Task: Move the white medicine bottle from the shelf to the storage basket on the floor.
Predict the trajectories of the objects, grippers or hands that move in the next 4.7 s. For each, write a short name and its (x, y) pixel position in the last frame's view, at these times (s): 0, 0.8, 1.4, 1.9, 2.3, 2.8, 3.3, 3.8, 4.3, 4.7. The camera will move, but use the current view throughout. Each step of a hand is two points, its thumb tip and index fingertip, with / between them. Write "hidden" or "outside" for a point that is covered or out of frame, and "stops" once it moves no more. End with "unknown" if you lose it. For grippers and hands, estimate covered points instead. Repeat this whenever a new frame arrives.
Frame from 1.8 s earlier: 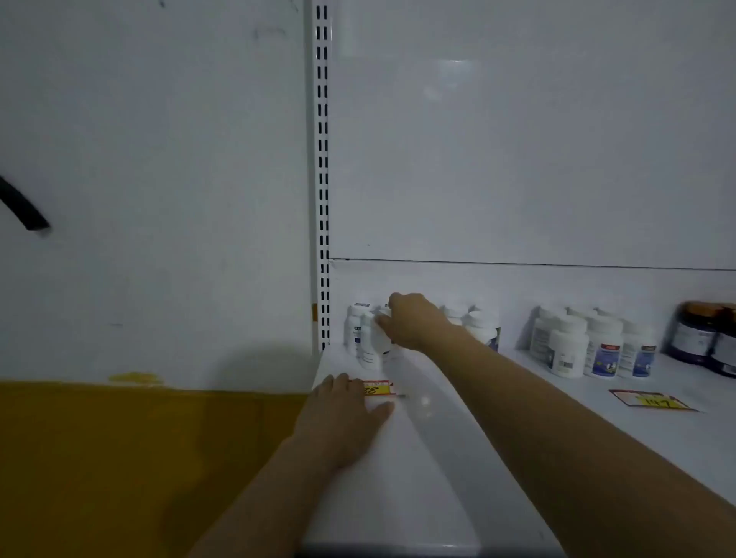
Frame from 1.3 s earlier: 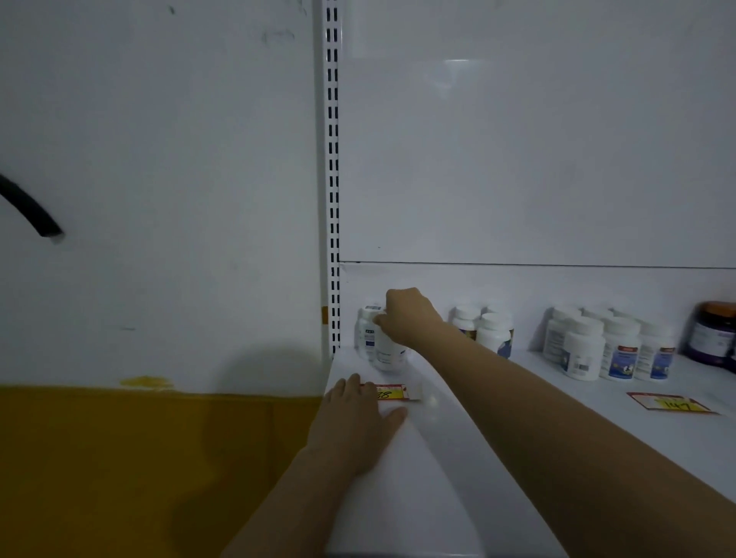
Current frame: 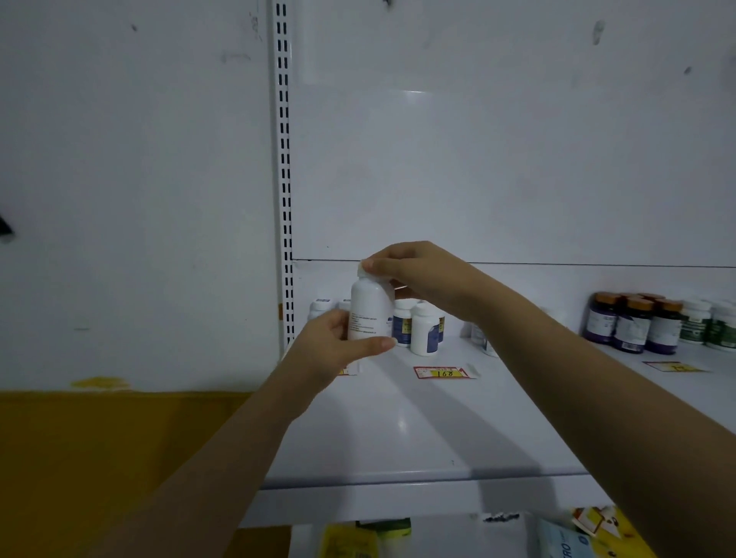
small white medicine bottle with blue stripe: (371, 307) (373, 319) (379, 330) (88, 388) outside outside outside outside stops
left hand: (390, 339)/(376, 320) (387, 353)/(368, 328) (335, 367)/(312, 358) (28, 471)/(9, 456) outside outside outside outside outside outside
right hand: (362, 263)/(361, 270) (362, 290)/(358, 279) (364, 308)/(360, 292) (59, 379)/(57, 348) outside (45, 544)/(35, 544) outside outside outside (43, 504)/(45, 496)

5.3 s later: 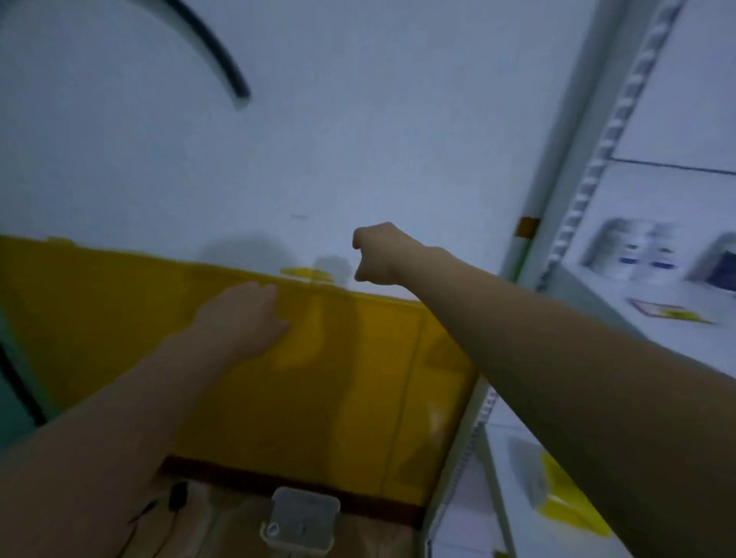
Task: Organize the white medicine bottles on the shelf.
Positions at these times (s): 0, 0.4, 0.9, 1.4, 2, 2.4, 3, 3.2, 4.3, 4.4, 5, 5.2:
small white medicine bottle with blue stripe: (660, 255) (660, 255) (660, 255) (660, 255) (710, 242) outside outside outside outside outside outside outside
left hand: (290, 316)/(273, 295) (643, 294)/(601, 267) outside outside/(687, 296) outside/(690, 300) outside/(720, 258) outside outside outside outside outside outside
right hand: (365, 263)/(358, 250) (730, 263)/(703, 227) outside (734, 233)/(712, 218) (700, 208)/(687, 201) outside outside outside outside outside outside outside

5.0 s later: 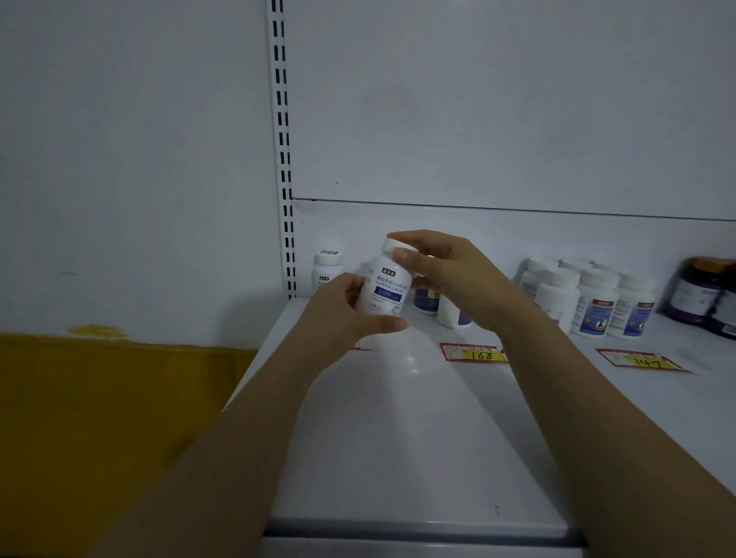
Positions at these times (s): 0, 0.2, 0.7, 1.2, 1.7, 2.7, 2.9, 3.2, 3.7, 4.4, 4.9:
small white medicine bottle with blue stripe: (388, 281) (382, 297) (368, 271) (362, 278) stops
small white medicine bottle with blue stripe: (328, 274) (328, 274) (328, 274) (328, 274) (322, 281) (375, 285) (373, 275) stops
left hand: (407, 320)/(384, 288) (399, 328)/(378, 296) (389, 360)/(325, 312) (392, 362)/(328, 314) (391, 363)/(326, 311) (398, 328)/(387, 301) (399, 319)/(385, 291) (395, 318)/(366, 280) (393, 312)/(366, 282) (394, 319)/(368, 289) (384, 322)/(368, 282)
right hand: (396, 247)/(387, 233) (383, 268)/(375, 251) (368, 245)/(365, 230) (360, 258)/(361, 236) (309, 252)/(316, 241) (369, 240)/(365, 248) (385, 233)/(369, 229) (370, 232)/(374, 226) (378, 234)/(371, 212) (380, 232)/(368, 226) (364, 263)/(363, 230)

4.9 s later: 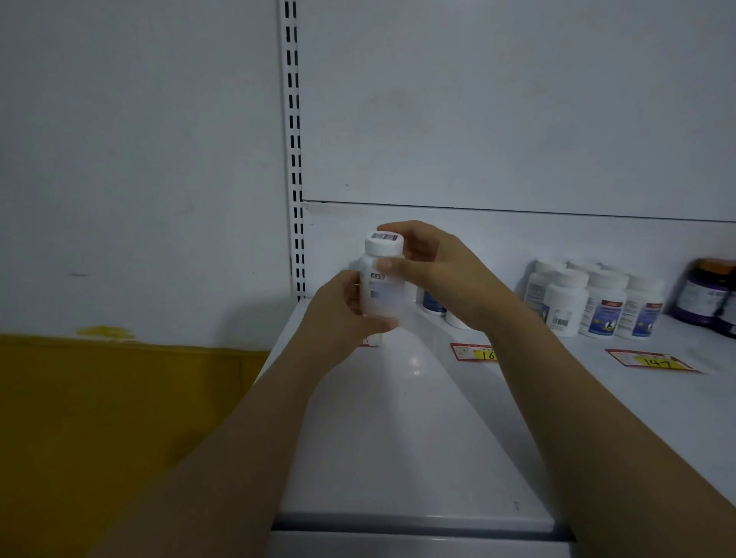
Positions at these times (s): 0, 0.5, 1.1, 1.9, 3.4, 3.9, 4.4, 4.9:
small white medicine bottle with blue stripe: (383, 276) (369, 262) (400, 286) (335, 271) (342, 282) stops
white bottle with dark blue and gold label: (457, 316) (457, 316) (457, 316) (457, 316) (498, 293) (488, 294) (524, 279) (525, 279)
left hand: (397, 322)/(381, 282) (380, 303)/(365, 259) (406, 296)/(408, 306) (387, 331)/(327, 295) (528, 357)/(452, 310) (519, 360)/(442, 320) (514, 319)/(491, 296) (520, 323)/(500, 300)
right hand: (378, 264)/(376, 232) (359, 283)/(365, 233) (394, 242)/(391, 269) (320, 252)/(331, 238) (484, 278)/(482, 261) (462, 269)/(469, 260) (484, 226)/(491, 246) (511, 243)/(494, 246)

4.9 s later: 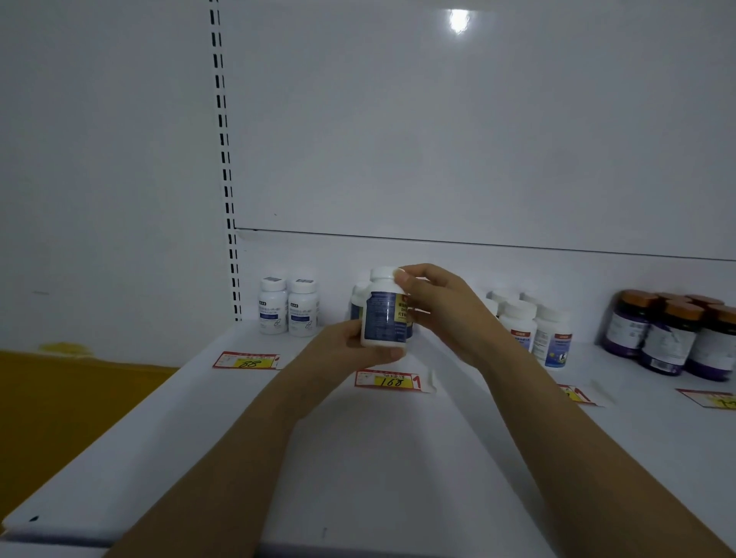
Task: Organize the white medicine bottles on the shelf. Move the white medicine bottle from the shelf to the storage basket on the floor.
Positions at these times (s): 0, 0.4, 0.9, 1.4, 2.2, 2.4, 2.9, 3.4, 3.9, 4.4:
white bottle with dark blue and gold label: (385, 308) (382, 305) (391, 310) (489, 338) hidden hidden outside outside (48, 552) outside
left hand: (403, 351)/(398, 327) (395, 347)/(370, 312) (396, 355)/(377, 319) (385, 382)/(351, 358) outside outside outside outside outside outside
right hand: (396, 273)/(389, 275) (394, 270)/(389, 264) (384, 283)/(385, 267) (412, 267)/(426, 257) outside outside outside outside (67, 549)/(81, 536) outside

